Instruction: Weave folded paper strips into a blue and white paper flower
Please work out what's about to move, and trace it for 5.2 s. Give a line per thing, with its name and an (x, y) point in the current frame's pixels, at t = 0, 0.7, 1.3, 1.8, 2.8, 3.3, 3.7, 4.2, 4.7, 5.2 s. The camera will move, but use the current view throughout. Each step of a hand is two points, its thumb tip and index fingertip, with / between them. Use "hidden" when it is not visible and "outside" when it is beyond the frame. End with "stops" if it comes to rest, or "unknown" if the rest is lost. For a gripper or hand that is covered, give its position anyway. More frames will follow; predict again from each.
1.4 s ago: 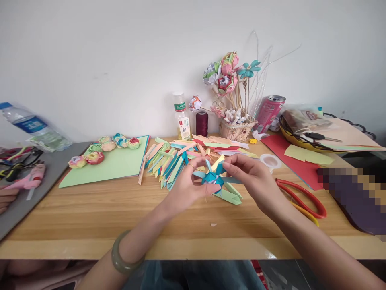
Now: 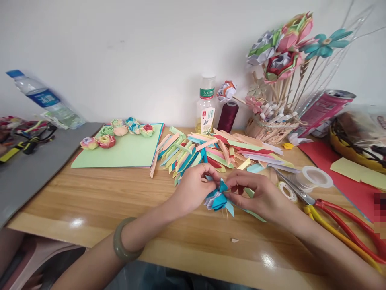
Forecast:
blue and white paper flower: (220, 198) (219, 201) (223, 208) (219, 204) stops
left hand: (215, 185)/(218, 182) (220, 186)/(222, 185) (230, 201)/(227, 193) (225, 195)/(221, 192) (225, 193)/(222, 188) (225, 193)/(224, 189) (224, 192)/(223, 188) (224, 192)/(223, 189) (223, 191)/(222, 188) (221, 194)/(220, 190)
right hand: (226, 193)/(221, 194) (226, 194)/(225, 198) (229, 199)/(225, 201) (225, 197)/(224, 200) (228, 187)/(228, 188) (227, 190)/(229, 189) (228, 188)/(229, 190) (230, 192)/(230, 195) (225, 192)/(226, 189) (223, 196)/(223, 201)

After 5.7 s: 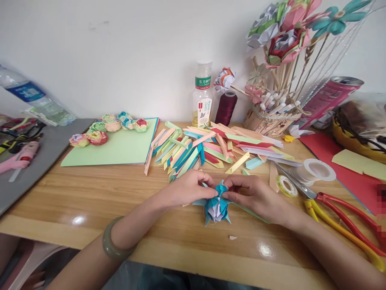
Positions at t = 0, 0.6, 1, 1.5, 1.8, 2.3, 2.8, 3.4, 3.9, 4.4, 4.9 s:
blue and white paper flower: (217, 205) (219, 196) (214, 193) (225, 187) (233, 201) (233, 201) (233, 201) (233, 201) (217, 187) (229, 208) (225, 224)
small yellow tape roll: (286, 187) (286, 187) (290, 188) (304, 195) (304, 229) (313, 241) (310, 240) (298, 211) (296, 158) (269, 152) (280, 168)
left hand: (218, 194)/(217, 194) (227, 189)/(221, 185) (224, 190)/(217, 184) (236, 183)/(240, 170) (259, 200)/(262, 185) (264, 225)/(278, 218) (266, 233)/(272, 245) (242, 234)/(248, 240) (216, 192)/(213, 170) (211, 195)/(225, 192) (217, 211)/(226, 200)
right hand: (222, 194)/(221, 197) (228, 183)/(227, 185) (289, 192)/(287, 189) (313, 216)/(298, 204) (343, 261)/(305, 232) (344, 262)/(312, 235) (275, 250)/(269, 210) (267, 225)/(273, 221) (264, 169)/(271, 164) (242, 177)/(251, 159) (245, 199)/(249, 167)

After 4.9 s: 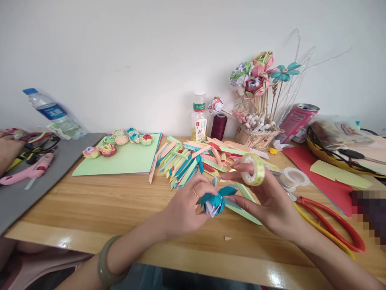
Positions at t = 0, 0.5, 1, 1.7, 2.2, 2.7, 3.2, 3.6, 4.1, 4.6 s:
blue and white paper flower: (213, 203) (218, 220) (218, 206) (230, 212) (232, 213) (237, 213) (238, 213) (239, 213) (237, 211) (236, 217)
small yellow tape roll: (253, 170) (264, 184) (280, 169) (273, 186) (268, 184) (273, 184) (278, 190) (268, 192) (260, 184) (265, 182)
left hand: (212, 209)/(218, 198) (218, 241)/(217, 204) (214, 201)/(219, 192) (223, 214)/(226, 217) (223, 217)/(224, 222) (227, 215)/(230, 222) (229, 218)/(228, 226) (229, 217)/(227, 224) (227, 213)/(226, 221) (226, 234)/(221, 227)
right hand: (233, 196)/(233, 170) (240, 209)/(236, 200) (260, 184)/(262, 179) (244, 204)/(253, 202) (241, 200)/(249, 195) (243, 197)/(251, 193) (243, 197)/(249, 195) (244, 196)/(245, 190) (242, 192)/(247, 173) (238, 200)/(244, 171)

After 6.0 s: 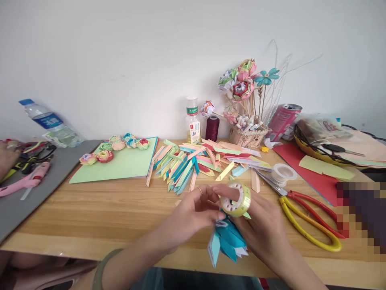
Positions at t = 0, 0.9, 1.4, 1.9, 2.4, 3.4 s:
blue and white paper flower: (227, 239) (223, 241) (220, 238) (218, 235) (224, 240) (230, 252)
small yellow tape roll: (235, 199) (237, 192) (225, 203) (236, 205) (247, 213) (261, 223)
scissors with red and yellow handles: (297, 206) (297, 206) (299, 199) (298, 204) (341, 232) (311, 238)
left hand: (229, 214)/(224, 201) (228, 221)/(217, 218) (223, 218)/(213, 217) (224, 216)/(226, 205) (232, 220)/(235, 210) (237, 243)/(243, 211)
right hand: (227, 199)/(214, 196) (230, 204)/(220, 200) (285, 213)/(283, 201) (304, 217)/(303, 206) (299, 238)/(294, 246) (266, 250)/(275, 246)

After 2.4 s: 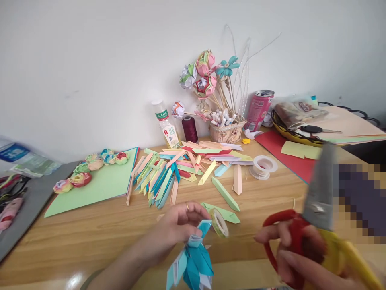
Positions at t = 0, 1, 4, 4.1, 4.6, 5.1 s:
blue and white paper flower: (195, 262) (191, 285) (203, 226) (204, 221) (192, 198) (194, 199)
small yellow tape roll: (220, 223) (225, 240) (192, 176) (192, 176) (192, 176) hidden
scissors with red and yellow handles: (317, 230) (282, 242) (272, 187) stops
left hand: (204, 235)/(210, 221) (201, 270)/(209, 226) (200, 214)/(202, 195) (200, 207)/(199, 191) (185, 178)/(188, 178) (179, 177)/(186, 173)
right hand: (279, 238)/(277, 247) (243, 263)/(254, 255) (251, 193)/(250, 186) (232, 205)/(227, 192) (191, 190)/(194, 191) (192, 181)/(200, 194)

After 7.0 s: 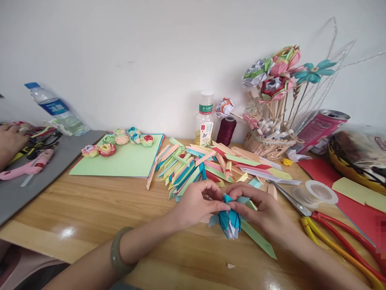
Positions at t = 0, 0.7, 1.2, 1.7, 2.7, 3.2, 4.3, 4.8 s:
blue and white paper flower: (229, 219) (223, 219) (223, 221) (223, 220) (220, 216) (220, 217) (228, 198) (225, 193)
left hand: (232, 208)/(221, 200) (226, 209)/(222, 201) (228, 212)/(223, 201) (229, 211)/(222, 201) (221, 203)/(221, 202) (217, 202)/(221, 204) (225, 197)/(225, 198) (221, 196)/(225, 199)
right hand: (228, 201)/(230, 205) (226, 205)/(227, 206) (227, 208)/(228, 209) (225, 206)/(226, 208) (226, 204)/(227, 208) (227, 204)/(225, 205) (244, 201)/(239, 201) (229, 196)/(234, 206)

